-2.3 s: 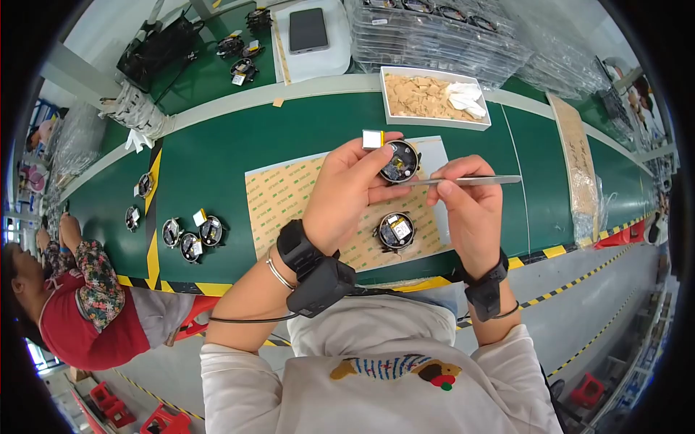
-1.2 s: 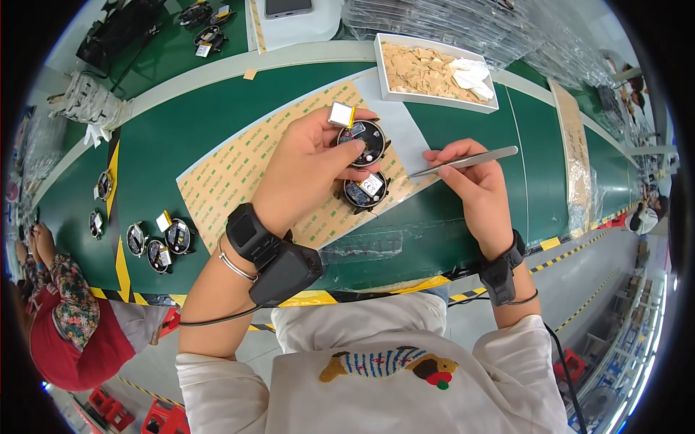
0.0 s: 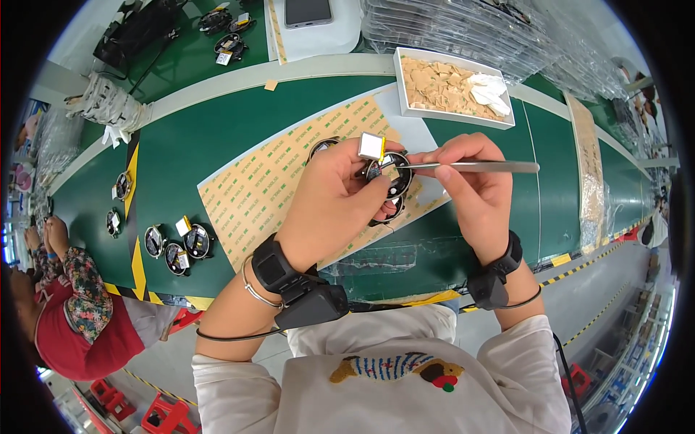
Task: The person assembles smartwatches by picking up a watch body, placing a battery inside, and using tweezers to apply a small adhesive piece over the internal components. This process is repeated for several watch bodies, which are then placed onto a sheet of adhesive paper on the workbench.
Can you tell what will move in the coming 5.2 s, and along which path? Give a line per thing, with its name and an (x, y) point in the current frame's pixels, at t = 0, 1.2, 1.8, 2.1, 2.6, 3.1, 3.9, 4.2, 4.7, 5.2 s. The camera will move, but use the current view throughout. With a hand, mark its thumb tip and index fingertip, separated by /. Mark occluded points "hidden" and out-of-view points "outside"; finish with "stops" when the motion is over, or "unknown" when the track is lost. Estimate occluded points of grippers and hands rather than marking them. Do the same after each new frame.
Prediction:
metal tweezers: (469, 167) (452, 232) (479, 184) (460, 192) (475, 189) (474, 183) (464, 174) (460, 180) (444, 155) (432, 165)
black watch body with battery: (388, 175) (398, 191) (396, 177) (392, 176) (404, 170) (411, 186) (413, 203) (413, 200) (340, 158) (330, 158)
black watch body with battery: (325, 153) (325, 153) (325, 153) (325, 153) (325, 153) (325, 153) (325, 153) (325, 153) (325, 153) (325, 167)
left hand: (385, 179)/(398, 155) (387, 202)/(409, 179) (393, 177)/(408, 159) (391, 171)/(404, 152) (399, 178)/(411, 146) (414, 199)/(408, 185) (418, 217)/(416, 200) (409, 217)/(407, 199) (335, 151)/(322, 148) (336, 153)/(315, 135)
right hand: (440, 169)/(442, 160) (419, 188)/(407, 164) (422, 179)/(432, 176) (413, 180)/(423, 172) (412, 179)/(423, 174) (419, 188)/(435, 180) (419, 197)/(446, 198) (407, 199)/(438, 201) (414, 165)/(415, 160) (417, 171)/(427, 167)

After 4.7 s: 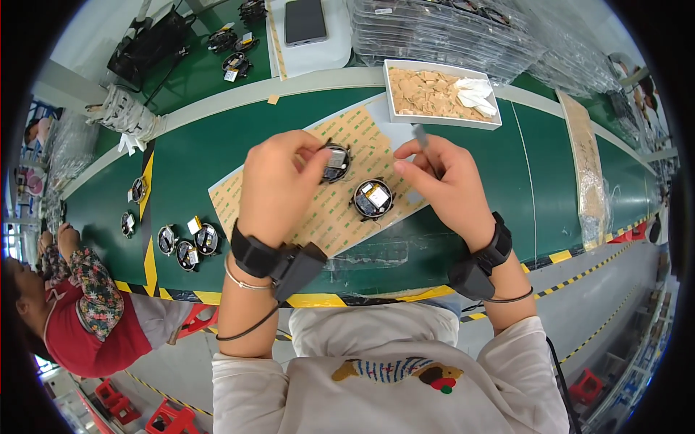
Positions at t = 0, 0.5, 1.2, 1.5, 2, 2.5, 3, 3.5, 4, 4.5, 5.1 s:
metal tweezers: (429, 155) (420, 166) (419, 162) (440, 163) (441, 157) (476, 151) (461, 166) (475, 159) (454, 158) (462, 154) (455, 180)
black watch body with battery: (332, 162) (325, 163) (374, 196) (327, 138) (320, 141) stops
black watch body with battery: (372, 199) (372, 199) (377, 202) (329, 147) (324, 156) hidden hidden hidden hidden hidden hidden
black watch body with battery: (336, 171) (321, 172) (370, 199) (327, 144) (324, 149) hidden hidden hidden hidden hidden hidden
black watch body with battery: (206, 239) (206, 239) (206, 239) (206, 239) (206, 241) (352, 187) (396, 162) (394, 165) (384, 173) (397, 176) (387, 179)
small tan adhesive piece: hidden hidden hidden hidden hidden hidden hidden hidden (404, 190) (401, 176) hidden
left hand: (329, 156)/(318, 154) (331, 159)/(313, 144) (373, 213)/(358, 181) (341, 157)/(314, 136) (202, 236)/(191, 238) (349, 173)/(368, 172) (369, 146)/(395, 140) (385, 162)/(396, 145) (379, 174)/(384, 158) (392, 183)/(398, 160) (392, 179)/(394, 176)
right hand: (401, 166)/(403, 162) (405, 172)/(416, 168) (417, 169)/(426, 161) (431, 168)/(437, 163) (433, 165)/(435, 168) (478, 140)/(450, 145) (443, 166)/(447, 151) (456, 163)/(461, 147) (441, 168)/(442, 159) (449, 155)/(449, 149) (430, 180)/(430, 170)

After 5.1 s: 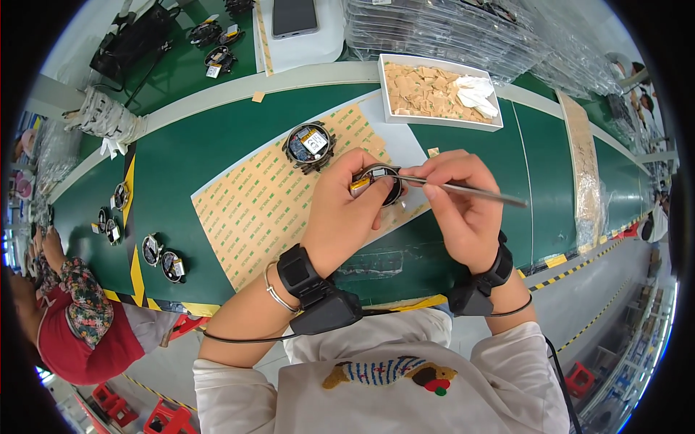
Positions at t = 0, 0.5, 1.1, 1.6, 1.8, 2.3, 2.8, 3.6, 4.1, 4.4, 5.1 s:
metal tweezers: (456, 189) (451, 169) (454, 195) (453, 194) (449, 192) (457, 181) (443, 179) (442, 167) (457, 166) (456, 169) (499, 154)
black watch body with battery: (381, 184) (380, 181) (394, 177) (391, 180) (392, 181) (398, 186) (399, 198) (316, 140) stops
black watch body with battery: (173, 266) (173, 266) (173, 266) (173, 266) (173, 266) (173, 266) (173, 266) (173, 266) (173, 266) (187, 270) (397, 196)
left hand: (387, 184)/(389, 181) (364, 164)/(392, 162) (381, 170)/(399, 162) (387, 178)/(397, 167) (392, 187)/(401, 168) (398, 194)/(402, 173) (408, 210)/(399, 201) (332, 161)/(311, 118) (168, 248)/(156, 244) (188, 261)/(176, 249) (399, 168)/(417, 161)
right hand: (429, 187)/(429, 178) (435, 173)/(437, 165) (410, 185)/(417, 178) (401, 187)/(409, 189) (401, 185)/(407, 188) (409, 187)/(421, 187) (407, 196)/(418, 194) (411, 176)/(410, 181) (435, 171)/(429, 182) (448, 160)/(430, 176) (488, 147)/(486, 137)

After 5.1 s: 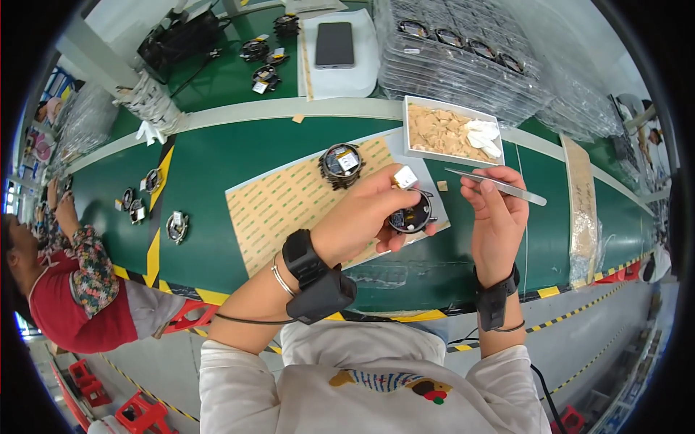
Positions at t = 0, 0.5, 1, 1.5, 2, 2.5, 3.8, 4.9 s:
metal tweezers: (496, 186) (460, 204) (454, 208) (457, 184) (454, 191) (462, 191) (452, 192) (453, 201)
black watch body with battery: (409, 212) (402, 195) (398, 194) (384, 201) (396, 202) (391, 205) (393, 210) (390, 202)
small tan adhesive piece: hidden hidden hidden hidden (399, 208) (416, 214) (395, 214) (391, 201)
left hand: (413, 190)/(428, 187) (386, 174)/(411, 171) (385, 175)/(405, 167) (391, 198)/(394, 188) (390, 184)/(401, 186) (396, 193)/(402, 196) (399, 191)/(410, 197) (388, 203)/(403, 199)
right hand: (487, 179)/(486, 171) (438, 209)/(449, 192) (438, 214)/(444, 200) (444, 187)/(447, 182) (446, 188)/(448, 182) (467, 187)/(464, 184) (443, 189)/(445, 186) (433, 201)/(436, 195)

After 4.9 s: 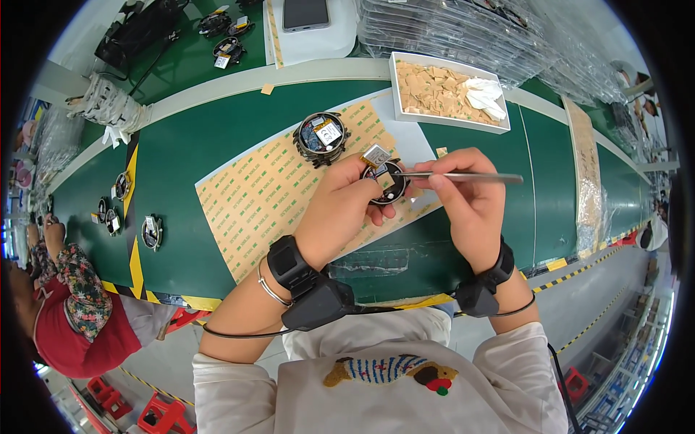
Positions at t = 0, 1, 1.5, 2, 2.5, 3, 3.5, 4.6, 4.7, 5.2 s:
metal tweezers: (458, 177) (444, 187) (445, 180) (448, 191) (452, 171) (438, 171) (430, 174) (459, 151) (454, 150) (458, 159)
black watch body with battery: (383, 182) (393, 183) (392, 183) (402, 183) (409, 197) (401, 196) (318, 131) stops
silver watch body with battery: (152, 231) (152, 231) (152, 231) (152, 231) (152, 231) (152, 231) (152, 231) (346, 222) (388, 220) (385, 197)
left hand: (380, 180)/(397, 175) (390, 183)/(404, 176) (389, 187)/(401, 172) (399, 194)/(404, 162) (408, 208)/(405, 191) (408, 208)/(398, 189) (341, 148)/(315, 101) (331, 198)/(341, 186) (379, 199)/(386, 195) (380, 173)/(389, 186)
right hand: (434, 178)/(437, 170) (418, 185)/(422, 177) (408, 187)/(412, 182) (414, 187)/(418, 179) (415, 193)/(427, 190) (403, 189)/(421, 198) (409, 188)/(407, 187) (448, 147)/(441, 145) (436, 154)/(434, 147) (450, 158)/(449, 155)

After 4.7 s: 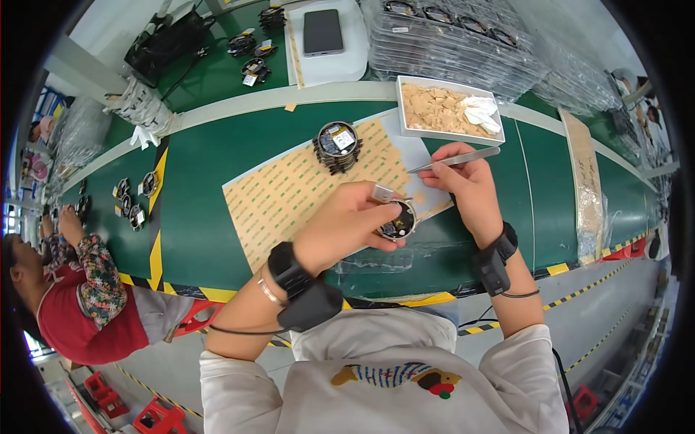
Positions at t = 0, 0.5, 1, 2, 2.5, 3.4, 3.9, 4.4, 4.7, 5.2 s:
metal tweezers: (454, 161) (456, 166) (455, 186) (467, 178) (446, 188) (438, 175) (429, 187) (434, 188) (438, 181) (450, 171)
silver watch body with battery: (395, 219) (393, 200) (396, 201) (397, 204) (395, 194) (402, 199) (401, 212) (398, 214) (286, 185) (293, 196)
left hand: (387, 200)/(394, 198) (388, 179)/(397, 193) (398, 200)/(401, 198) (386, 198)/(398, 191) (388, 187)/(401, 186) (401, 209)/(401, 200) (409, 220)/(398, 215) (412, 220)/(395, 198) (306, 199)/(278, 175) (153, 176)/(140, 174)
right hand: (438, 164)/(437, 158) (449, 165)/(448, 163) (427, 191)/(429, 186) (435, 176)/(436, 174) (406, 197)/(415, 196) (410, 201)/(419, 189) (401, 210)/(418, 210) (402, 205)/(417, 211) (416, 200)/(419, 202) (439, 173)/(432, 182)

